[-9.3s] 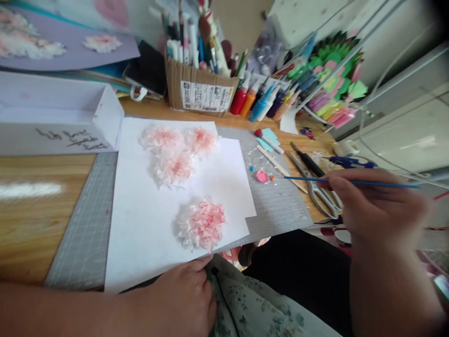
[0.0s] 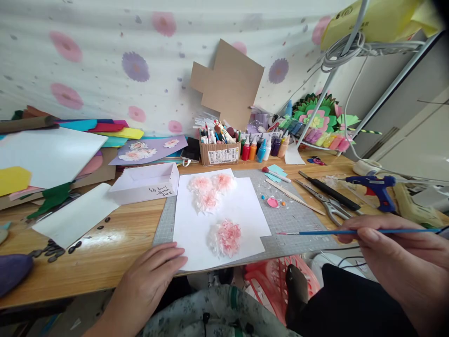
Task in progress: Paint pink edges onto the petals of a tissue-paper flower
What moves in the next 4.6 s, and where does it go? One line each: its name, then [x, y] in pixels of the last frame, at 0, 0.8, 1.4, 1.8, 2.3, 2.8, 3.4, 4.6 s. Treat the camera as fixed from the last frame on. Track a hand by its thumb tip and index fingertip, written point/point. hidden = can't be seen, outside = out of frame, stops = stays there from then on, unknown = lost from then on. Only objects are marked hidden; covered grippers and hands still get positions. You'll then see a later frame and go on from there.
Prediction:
thin blue paintbrush: hidden [301, 234] [277, 225] stops
left hand: [172, 264]/[185, 260] [242, 327]/[250, 319] [233, 306]/[237, 310] [234, 305]/[238, 311] [235, 307]/[237, 310] [234, 306]/[237, 311] stops

